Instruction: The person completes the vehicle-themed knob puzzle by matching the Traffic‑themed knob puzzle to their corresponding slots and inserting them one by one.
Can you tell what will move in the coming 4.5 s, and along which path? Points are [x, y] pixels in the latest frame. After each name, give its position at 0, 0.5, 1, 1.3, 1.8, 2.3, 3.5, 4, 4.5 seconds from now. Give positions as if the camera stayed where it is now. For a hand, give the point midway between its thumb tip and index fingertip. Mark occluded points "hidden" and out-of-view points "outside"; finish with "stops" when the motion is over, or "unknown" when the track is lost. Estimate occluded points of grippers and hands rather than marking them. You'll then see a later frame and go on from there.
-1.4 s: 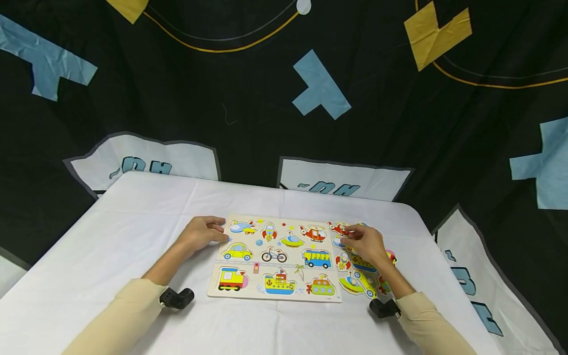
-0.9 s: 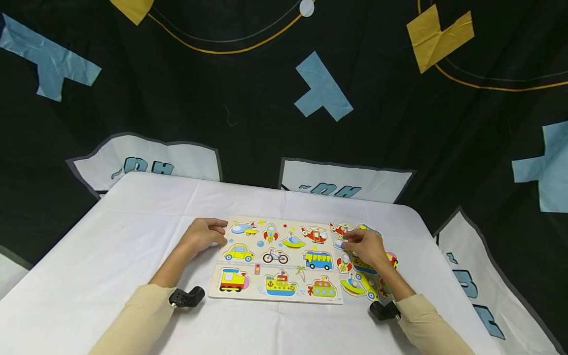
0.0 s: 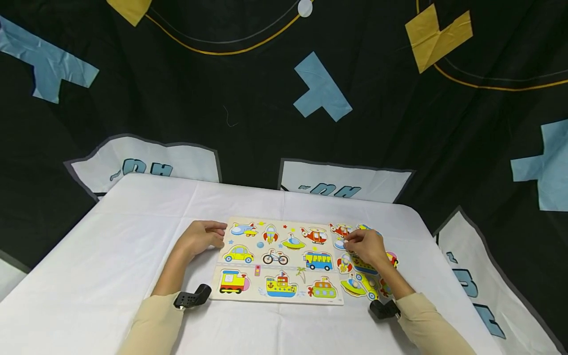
blue and yellow airplane puzzle piece: [344, 246] [343, 243] [332, 237] [316, 233] [295, 230] [275, 226] [245, 230] stops
right hand: [338, 241] [338, 238] [326, 232] [311, 228] [289, 225] [269, 222] [240, 225] stops

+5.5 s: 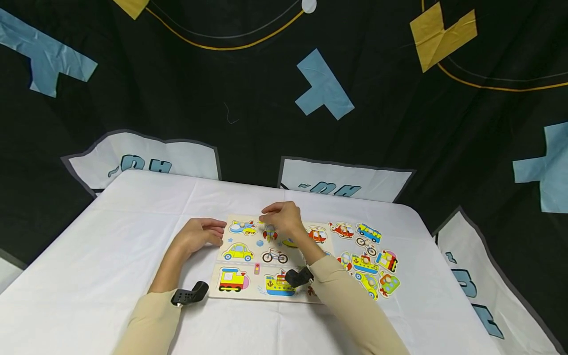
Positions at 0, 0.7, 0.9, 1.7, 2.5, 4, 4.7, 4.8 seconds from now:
right hand: [255, 214] [292, 208] [306, 209] [338, 232] [338, 254] stops

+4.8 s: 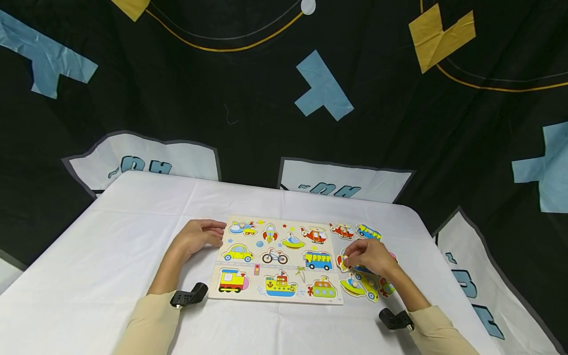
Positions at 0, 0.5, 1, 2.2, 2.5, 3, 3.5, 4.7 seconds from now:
rocket puzzle piece: [343, 262] [339, 252] [322, 243] [276, 233] [272, 233] stops
right hand: [337, 257] [333, 247] [316, 239] [271, 227] [266, 227] [264, 229] stops

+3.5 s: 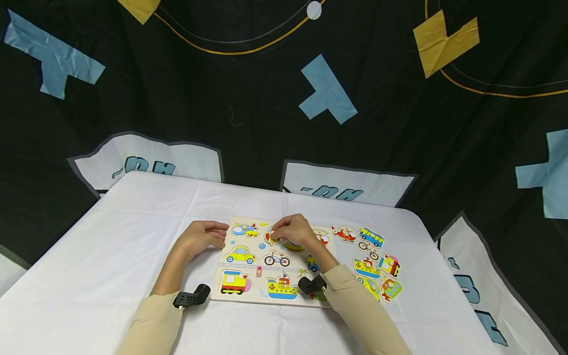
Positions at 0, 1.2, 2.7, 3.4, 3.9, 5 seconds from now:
right hand: [266, 233] [265, 232] [322, 241] [345, 270] [350, 281] [349, 285]

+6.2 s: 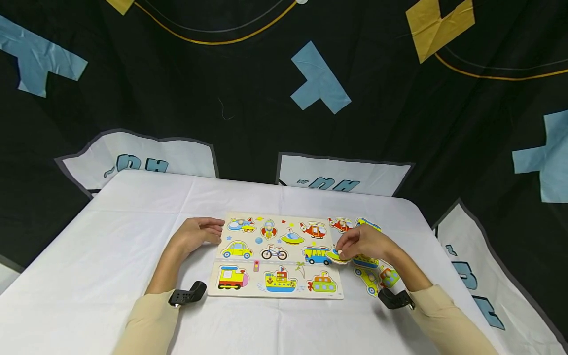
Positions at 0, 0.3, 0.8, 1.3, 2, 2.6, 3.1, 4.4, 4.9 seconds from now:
yellow flying saucer puzzle piece: [337, 254] [326, 249] [305, 238] [292, 237] stops
right hand: [331, 252] [320, 246] [299, 235] [287, 233] [285, 236] [285, 236] [285, 236] [334, 216] [335, 219]

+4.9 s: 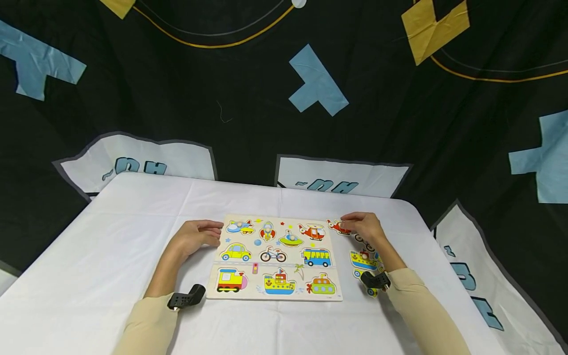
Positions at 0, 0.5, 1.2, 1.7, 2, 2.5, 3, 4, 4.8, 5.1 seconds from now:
red helicopter puzzle piece: [341, 228] [341, 227] [341, 227] [341, 228] [341, 227] [337, 225] [318, 231] [312, 232] stops
right hand: [334, 220] [333, 224] [333, 225] [333, 224] [333, 223] [330, 221] [311, 226] [304, 230] stops

